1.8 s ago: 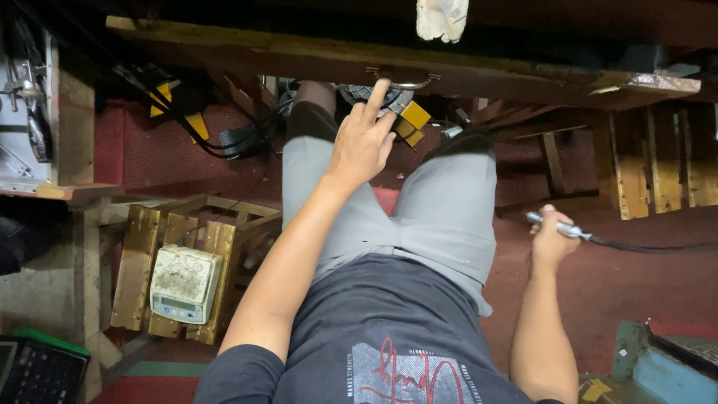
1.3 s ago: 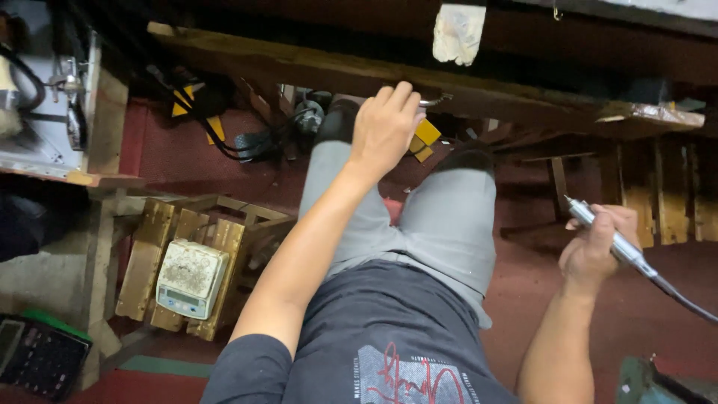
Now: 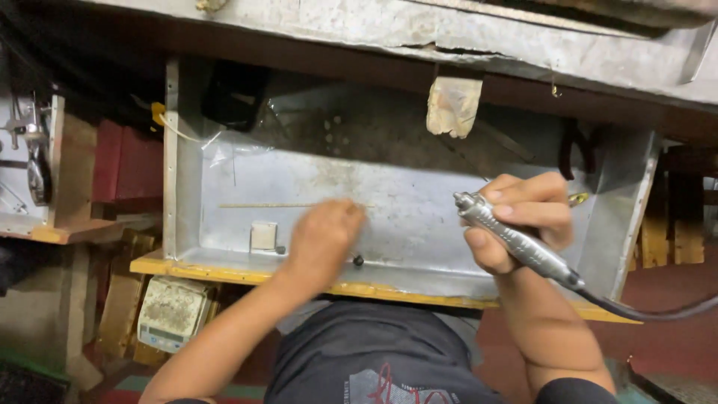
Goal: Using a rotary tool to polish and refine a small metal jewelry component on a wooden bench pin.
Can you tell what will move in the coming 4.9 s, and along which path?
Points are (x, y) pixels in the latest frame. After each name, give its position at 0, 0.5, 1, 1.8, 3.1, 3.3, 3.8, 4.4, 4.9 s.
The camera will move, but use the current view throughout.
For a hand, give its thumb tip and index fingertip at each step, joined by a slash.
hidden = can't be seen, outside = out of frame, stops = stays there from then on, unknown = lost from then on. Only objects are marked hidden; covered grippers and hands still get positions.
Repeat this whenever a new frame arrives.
silver rotary tool handpiece: (518, 241) (523, 213) (575, 179) (480, 176) stops
long thin metal strip: (294, 205) (288, 199) (291, 137) (298, 111) (309, 122) (307, 119) (310, 126) (313, 128) (313, 131)
left hand: (354, 217)/(355, 221) (336, 207)/(348, 201) (416, 113)/(417, 119) (422, 102)/(426, 111) (419, 111)/(417, 114) (418, 108)/(415, 113) (415, 110)/(407, 121) (408, 114)/(401, 128) (401, 120)/(401, 130)
right hand: (475, 227)/(508, 216) (483, 212)/(503, 191) (535, 168)/(575, 146) (435, 148)/(472, 132) (435, 152)/(474, 135) stops

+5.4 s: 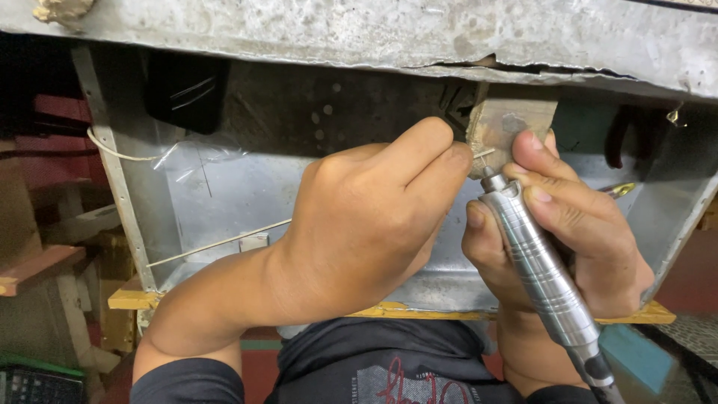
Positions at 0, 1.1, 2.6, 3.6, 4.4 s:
left hand: (419, 172)/(427, 196) (419, 173)/(433, 200) (432, 167)/(424, 203) stops
right hand: (475, 210)/(538, 204) (484, 203)/(538, 203) stops

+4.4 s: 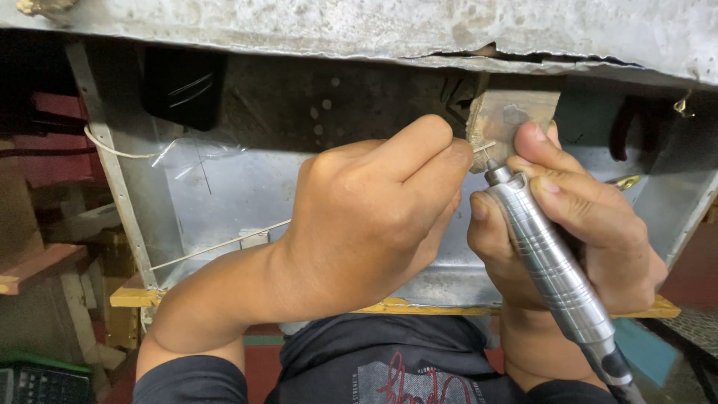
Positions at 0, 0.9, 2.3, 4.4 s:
silver rotary tool handpiece: (551, 261) (552, 261) (550, 260) (661, 274)
long thin metal strip: (288, 222) (291, 223) (295, 229) outside
left hand: (432, 162)/(426, 194) (430, 164)/(441, 192) (422, 168)/(443, 195) outside
right hand: (485, 194)/(547, 195) (481, 192)/(542, 192) (489, 188)/(537, 194) (612, 235)/(624, 204)

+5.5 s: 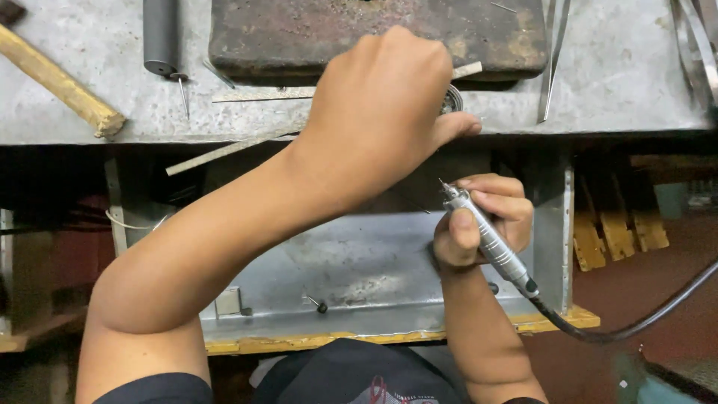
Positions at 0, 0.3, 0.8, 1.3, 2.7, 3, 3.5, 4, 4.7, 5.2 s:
silver rotary tool handpiece: (490, 240) (535, 212) (531, 123) (455, 232) (372, 238) (390, 247) (428, 263) (377, 236) (380, 237) (419, 257)
long thin metal strip: (294, 128) (313, 134) (286, 202) (208, 244) (222, 235) stops
left hand: (465, 128)/(411, 97) (351, 157)/(314, 137) (289, 204)/(293, 211) (310, 190)/(308, 191) (308, 192)/(311, 198) (303, 199)/(309, 203) (302, 196)/(318, 192) (305, 194)/(306, 204) (304, 198)/(309, 203) (298, 200)/(318, 191)
right hand: (465, 210)/(480, 203) (490, 161)/(508, 156) (451, 97)/(477, 118) (408, 210)/(440, 179) (345, 213)/(360, 195) (377, 207)/(381, 229) (405, 226)/(393, 230) (342, 208)/(366, 198) (349, 209)/(369, 197) (390, 226)/(401, 211)

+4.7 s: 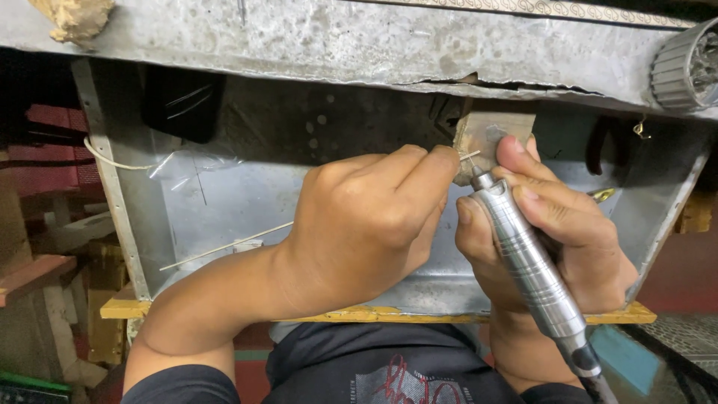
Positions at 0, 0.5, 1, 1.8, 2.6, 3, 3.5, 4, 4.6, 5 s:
left hand: (410, 180)/(424, 194) (405, 185)/(440, 176) (411, 185)/(433, 185) (428, 176)/(446, 163) (419, 184)/(437, 180) (422, 182)/(444, 171) (433, 172)/(447, 157) (413, 184)/(444, 166) (426, 176)/(447, 161) (425, 176)/(448, 161)
right hand: (468, 201)/(524, 199) (484, 208)/(518, 199) (481, 202)/(511, 205) (458, 198)/(522, 203) (468, 198)/(524, 203) (466, 200)/(530, 200) (469, 190)/(522, 202) (467, 195)/(530, 204) (469, 183)/(522, 202) (463, 188)/(524, 203)

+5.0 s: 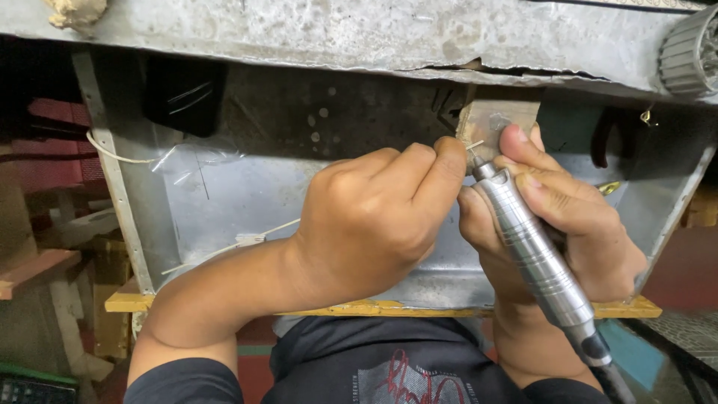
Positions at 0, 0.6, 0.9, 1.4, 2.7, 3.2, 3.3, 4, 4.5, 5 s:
silver rotary tool handpiece: (535, 251) (534, 250) (533, 250) (536, 251) (535, 251) (535, 252) (533, 251) (530, 250) (532, 249) outside
left hand: (426, 167)/(449, 151) (414, 173)/(447, 158) (422, 167)/(446, 155) (425, 167)/(446, 152) (416, 172)/(445, 153) (431, 162)/(448, 150) (436, 163)/(447, 147) (419, 172)/(445, 157) (427, 168)/(446, 155) (437, 157)/(441, 169)
right hand: (465, 180)/(527, 193) (472, 180)/(531, 195) (467, 189)/(529, 192) (462, 185)/(530, 193) (468, 179)/(533, 193) (468, 181)/(528, 191) (470, 201)/(532, 187) (470, 173)/(527, 196) (467, 170)/(529, 194) outside

